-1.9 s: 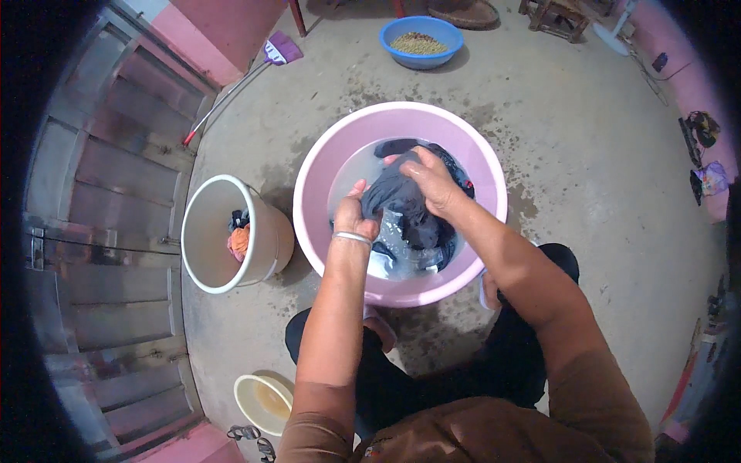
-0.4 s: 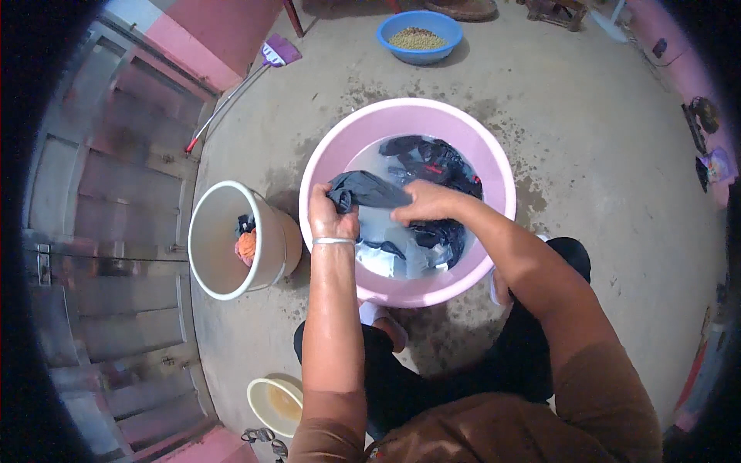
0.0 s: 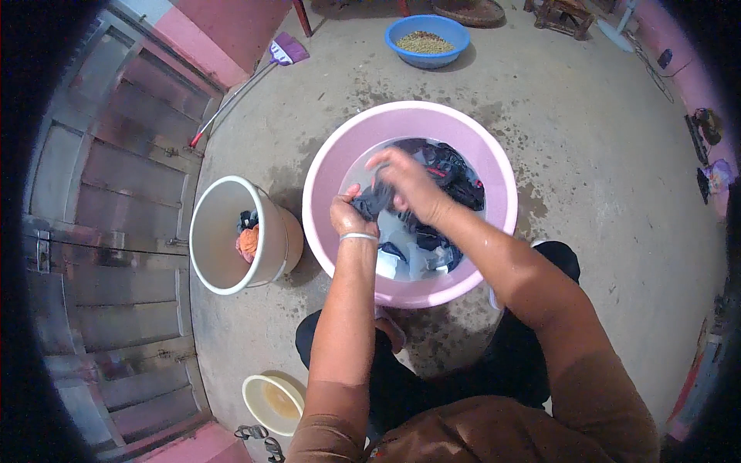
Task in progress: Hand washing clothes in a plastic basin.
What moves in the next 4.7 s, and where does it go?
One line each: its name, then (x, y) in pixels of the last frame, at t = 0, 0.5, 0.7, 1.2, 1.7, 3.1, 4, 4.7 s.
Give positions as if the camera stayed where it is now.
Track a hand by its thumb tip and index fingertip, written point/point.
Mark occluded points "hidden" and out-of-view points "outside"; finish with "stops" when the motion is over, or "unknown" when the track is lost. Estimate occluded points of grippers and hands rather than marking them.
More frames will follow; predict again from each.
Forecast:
dark grey garment: (374, 200) (390, 206) (396, 206) (373, 197) (370, 197) (408, 192) (430, 185) (413, 181)
left hand: (348, 187)/(357, 182) (373, 171)/(376, 186) (393, 186)/(392, 200) (346, 177)/(354, 183) (357, 182)/(372, 179) (394, 190)/(402, 174) (411, 178)/(425, 179) (354, 174)/(379, 172)
right hand: (379, 178)/(372, 173) (387, 164)/(391, 171) (395, 152)/(403, 172) (410, 212)/(410, 209) (356, 199)/(364, 194) (418, 176)/(418, 186) (443, 125)/(435, 135) (457, 131)/(446, 127)

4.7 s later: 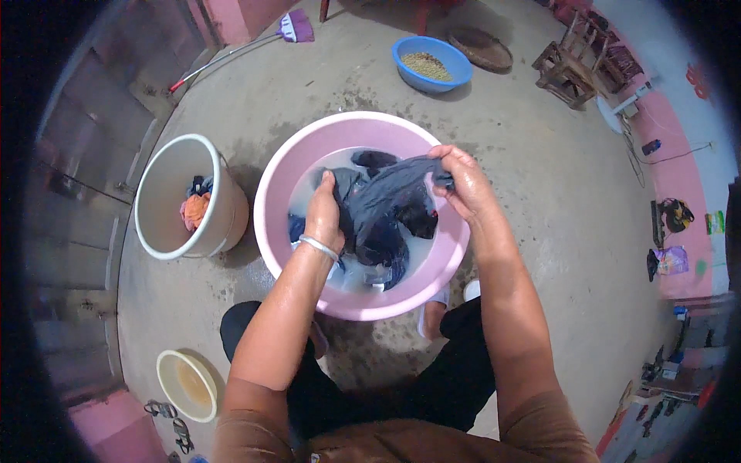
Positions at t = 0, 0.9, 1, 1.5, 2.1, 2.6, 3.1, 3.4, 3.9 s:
dark grey garment: (382, 197) (357, 214) (369, 213) (338, 228) (388, 261) (358, 260) (390, 265) stops
left hand: (327, 173)/(351, 178) (307, 182)/(325, 192) (337, 199)/(349, 221) (368, 205)/(387, 207) (378, 235)/(389, 237) (384, 242)/(397, 242) (378, 240)/(381, 244) (381, 247)/(396, 250) (367, 237)/(379, 240)
right hand: (440, 163)/(430, 155) (383, 175)/(376, 179) (375, 185)/(374, 186) (362, 223)/(367, 227) (384, 275)/(387, 266) (375, 256)/(381, 261) (401, 283)/(402, 271) (377, 269)/(379, 269) (396, 270)/(406, 266)

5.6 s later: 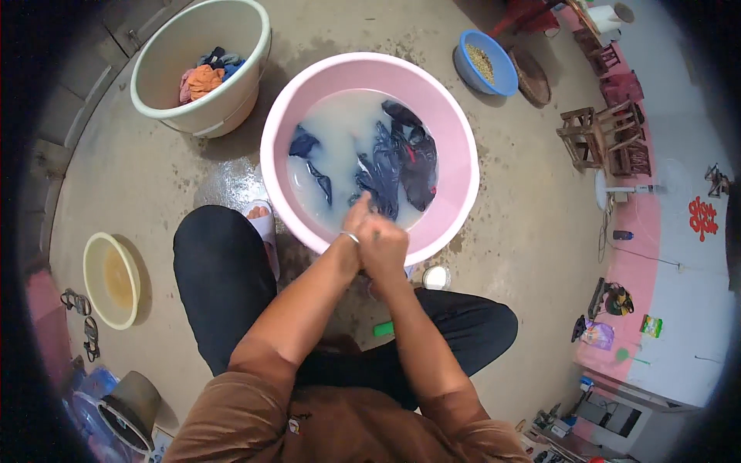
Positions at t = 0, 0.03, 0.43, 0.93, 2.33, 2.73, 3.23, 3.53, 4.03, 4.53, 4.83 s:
dark grey garment: (361, 211) (350, 223) (400, 231) (394, 208) (363, 205) (337, 170) (338, 202) (341, 202) (347, 138) (358, 167) (345, 145)
left hand: (359, 197)/(368, 207) (367, 198)/(376, 209) (389, 188)/(389, 201) (366, 184)/(368, 184) (386, 184)/(389, 167) (330, 159)/(341, 135) (329, 203)/(338, 194) (324, 214)/(326, 207) (372, 105)/(379, 102) (347, 132)/(347, 139) (357, 123)/(366, 135)
right hand: (374, 215)/(369, 216) (381, 209)/(378, 214) (409, 197)/(404, 211) (418, 201)/(419, 193) (352, 214)/(354, 210) (367, 160)/(385, 150) (364, 200)/(369, 192) (358, 209)/(365, 197) (367, 146)/(359, 156) (383, 146)/(375, 147) (351, 124)/(348, 129)

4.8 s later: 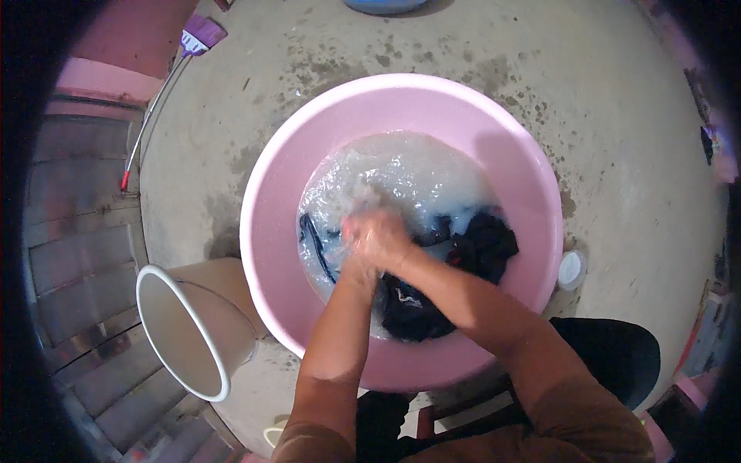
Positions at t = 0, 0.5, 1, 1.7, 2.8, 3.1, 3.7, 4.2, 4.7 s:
dark grey garment: (373, 237) (367, 208) (350, 213) (393, 175) (374, 224) (361, 199) (370, 203) (369, 203) (369, 210)
left hand: (361, 197)/(384, 193) (345, 207)/(349, 205) (341, 202)/(363, 202) (351, 190)/(367, 186) (355, 191)/(373, 186) (341, 190)/(356, 186) (351, 206)/(328, 197) (344, 192)/(360, 191) (348, 192)/(366, 191)
right hand: (352, 223)/(356, 225) (393, 203)/(393, 190) (342, 228)/(352, 232) (394, 182)/(397, 180) (362, 187)/(371, 193) (373, 193)/(376, 183) (398, 174)/(407, 157) (389, 180)/(379, 170) (377, 173)/(383, 175)

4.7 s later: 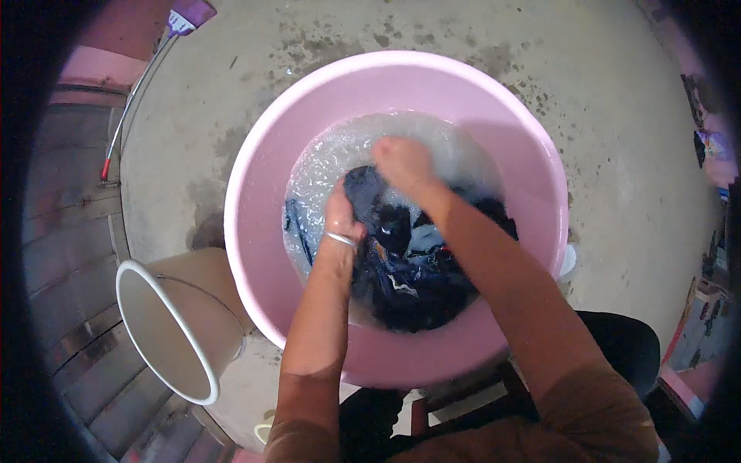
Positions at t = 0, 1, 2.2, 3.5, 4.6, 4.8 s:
dark grey garment: (366, 192) (389, 197) (380, 179) (387, 208) (385, 184) (369, 177)
left hand: (344, 173)/(363, 172) (367, 179)/(385, 185) (357, 178)/(368, 176) (366, 172)/(388, 168) (399, 187)/(396, 182) (327, 174)/(343, 177)
right hand: (377, 153)/(382, 156) (376, 141)/(391, 145) (402, 186)/(402, 169) (362, 169)/(368, 173) (363, 144)/(376, 143) (401, 174)/(400, 164)

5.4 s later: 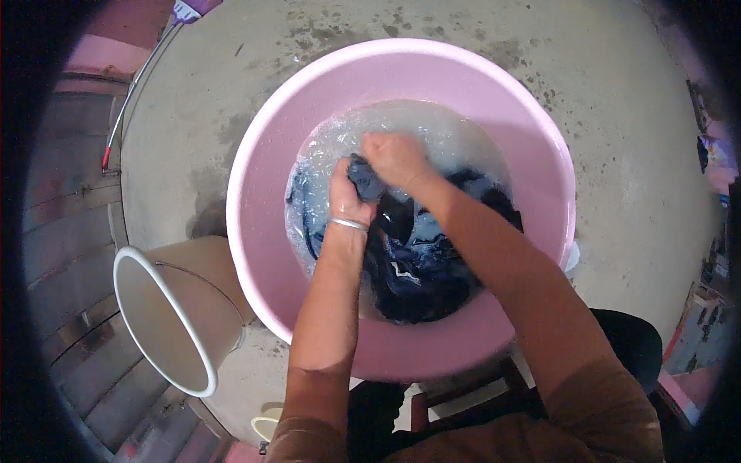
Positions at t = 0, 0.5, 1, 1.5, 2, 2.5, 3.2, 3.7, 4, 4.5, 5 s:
dark grey garment: (365, 179) (356, 183) (373, 171) (361, 157) (368, 190) (382, 163) (390, 148) (380, 195) (373, 184) (361, 204) (373, 252)
left hand: (347, 153)/(362, 156) (347, 163)/(364, 160) (360, 176)/(359, 178) (377, 183)/(365, 170) (351, 166)/(378, 175) (348, 159)/(382, 153) (349, 153)/(371, 150) (361, 162)/(383, 157) (344, 160)/(370, 154) (377, 226)/(362, 212) (332, 220)/(352, 216)
right hand: (367, 144)/(377, 146) (359, 178)/(356, 174) (389, 138)/(399, 133) (371, 162)/(387, 149) (326, 247)/(339, 245) (398, 166)/(397, 152) (425, 125)/(431, 119) (369, 163)/(380, 162) (369, 180)/(374, 177) (390, 195)/(390, 180) (408, 262)/(389, 241)

